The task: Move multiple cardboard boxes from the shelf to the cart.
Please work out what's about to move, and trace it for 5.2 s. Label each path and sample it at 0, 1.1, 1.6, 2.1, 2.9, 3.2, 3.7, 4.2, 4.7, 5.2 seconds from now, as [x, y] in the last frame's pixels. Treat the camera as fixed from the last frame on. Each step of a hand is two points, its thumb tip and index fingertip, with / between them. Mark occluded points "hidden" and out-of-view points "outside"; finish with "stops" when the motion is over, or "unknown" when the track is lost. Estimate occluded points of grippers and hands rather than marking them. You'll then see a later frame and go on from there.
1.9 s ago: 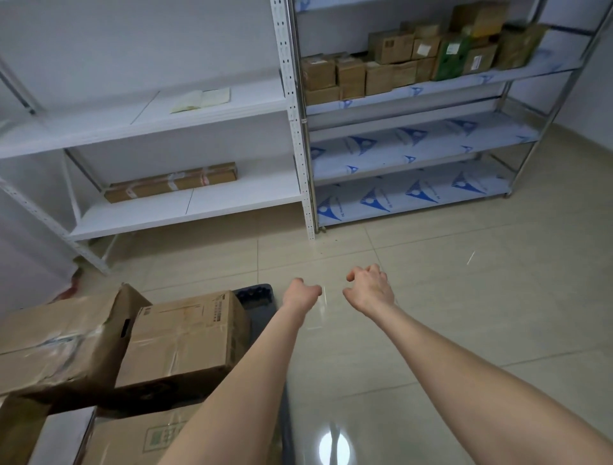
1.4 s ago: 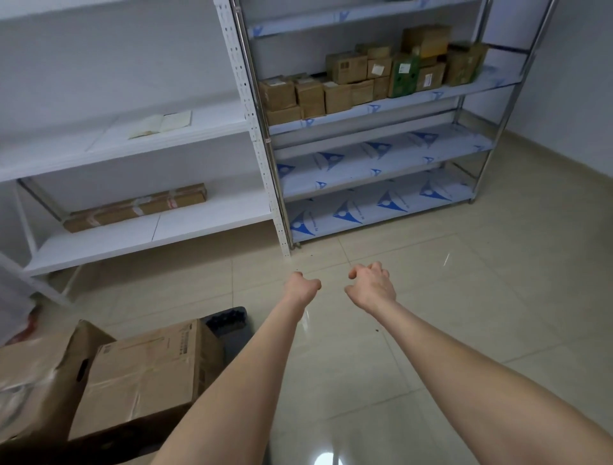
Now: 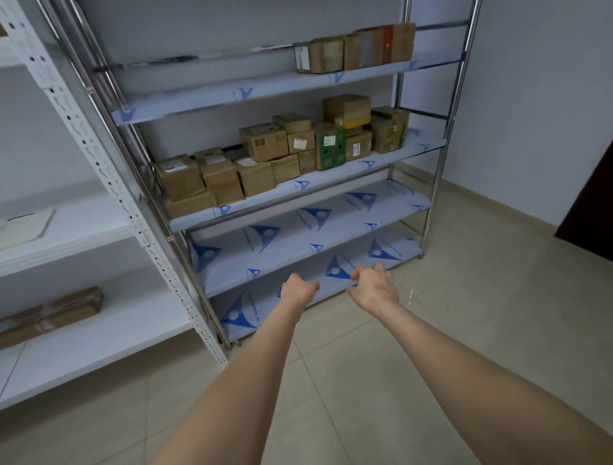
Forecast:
cardboard box with yellow labels and blue lettering: [357, 49] [357, 49] [357, 49] [357, 49] [367, 50] [372, 63] [374, 97] [344, 178] [323, 361] outside
left hand: [315, 284]/[304, 279] [357, 120]/[347, 121] [362, 47]/[352, 42] [355, 41]/[350, 47] [359, 43]/[349, 59] [370, 53]/[359, 63] [378, 83]/[363, 83] [360, 167]/[349, 176] [343, 366]/[329, 409] outside
right hand: [352, 282]/[355, 272] [374, 120]/[376, 115] [378, 54]/[387, 41] [374, 37]/[383, 32] [389, 44]/[391, 54] [389, 68]/[393, 65] [392, 97]/[393, 90] [363, 171]/[350, 162] [337, 326]/[315, 311] outside

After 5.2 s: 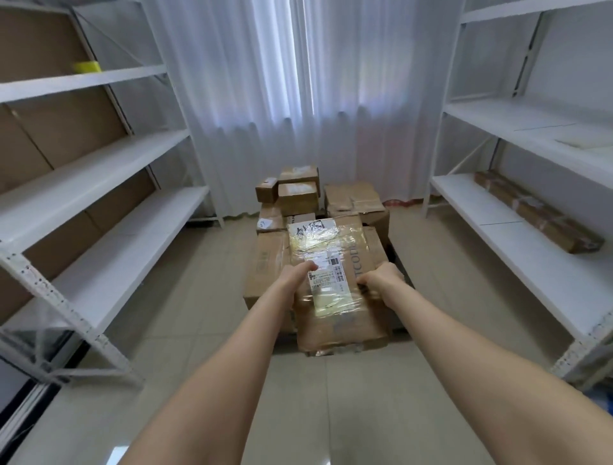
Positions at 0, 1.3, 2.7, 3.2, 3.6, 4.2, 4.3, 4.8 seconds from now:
cardboard box with yellow labels and blue lettering: [335, 285] [385, 228] [404, 175] [373, 174] [350, 178] [334, 194] [334, 194] [337, 182]
left hand: [319, 267]/[299, 271] [379, 202]/[370, 210] [406, 151]/[399, 159] [375, 150]/[367, 156] [351, 157]/[342, 161] [336, 174]/[327, 176] [334, 175]/[325, 177] [343, 168]/[335, 172]
right hand: [355, 280]/[368, 274] [399, 216]/[403, 217] [419, 157]/[419, 159] [385, 154]/[385, 158] [362, 162]/[364, 162] [347, 180]/[347, 183] [348, 182]/[348, 184] [352, 166]/[352, 169]

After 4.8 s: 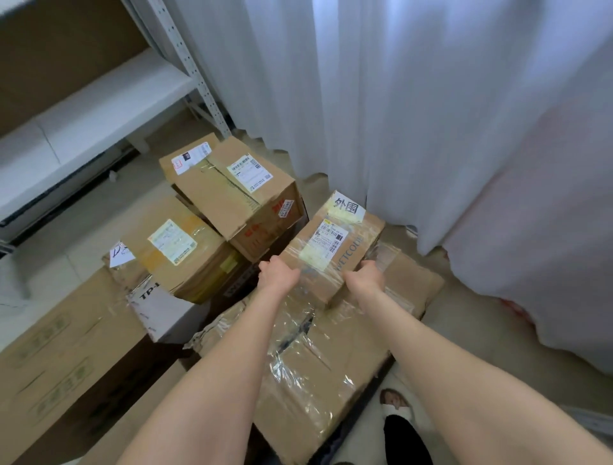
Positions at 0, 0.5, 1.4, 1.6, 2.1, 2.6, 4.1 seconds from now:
left hand: [294, 270]/[274, 258] [287, 352]/[272, 326] outside outside unknown
right hand: [340, 271]/[356, 267] [377, 359]/[407, 332] outside outside unknown

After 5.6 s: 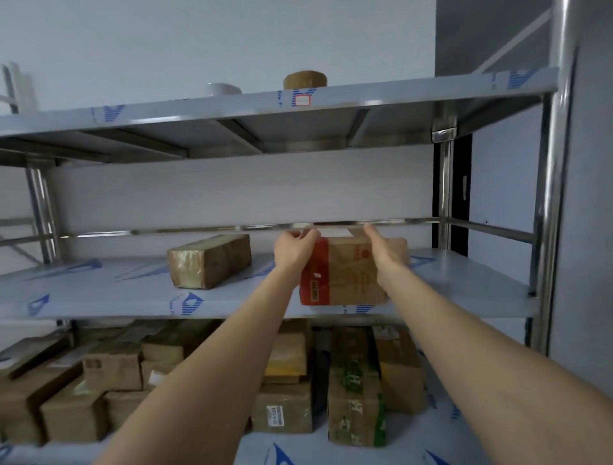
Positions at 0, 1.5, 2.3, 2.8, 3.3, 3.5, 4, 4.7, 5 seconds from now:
cardboard box with red stripe: [343, 267] outside outside outside outside outside outside outside outside
left hand: [318, 229]/[309, 238] outside outside outside outside outside outside outside outside
right hand: [367, 223]/[387, 242] outside outside outside outside outside outside outside outside

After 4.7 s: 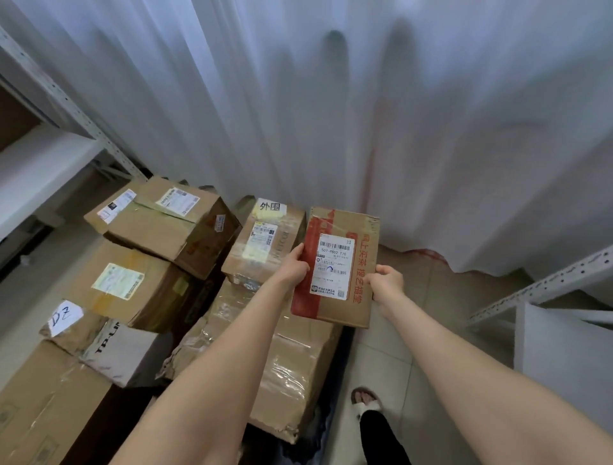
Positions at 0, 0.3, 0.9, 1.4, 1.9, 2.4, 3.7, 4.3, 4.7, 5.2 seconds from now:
cardboard box with red stripe: [337, 267] [338, 258] [330, 255] stops
left hand: [304, 272]/[303, 245] [315, 251]/[308, 234] [311, 250]/[309, 239] [306, 265]/[298, 257] [308, 356]/[302, 330] outside unknown
right hand: [366, 282]/[368, 268] [355, 263]/[358, 257] [333, 257]/[346, 255] [345, 263]/[367, 254] [432, 370]/[453, 351] outside unknown

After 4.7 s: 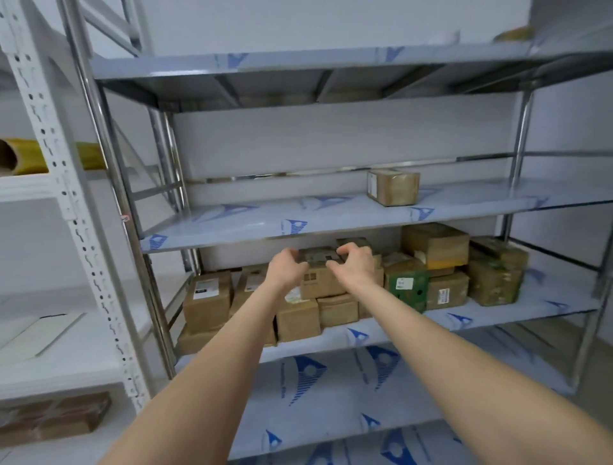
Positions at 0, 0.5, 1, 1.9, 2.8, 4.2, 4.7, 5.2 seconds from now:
narrow tape-wrapped cardboard box: [393, 186] [393, 186] [394, 187] [388, 190] [375, 219] outside hidden hidden
left hand: [304, 264]/[294, 250] [386, 205]/[375, 194] [409, 170]/[385, 170] [396, 170]/[396, 180] [395, 215]/[374, 211] outside unknown
right hand: [328, 258]/[338, 249] [406, 205]/[418, 193] [419, 174]/[424, 174] [414, 167]/[411, 178] [418, 226]/[415, 216] outside unknown

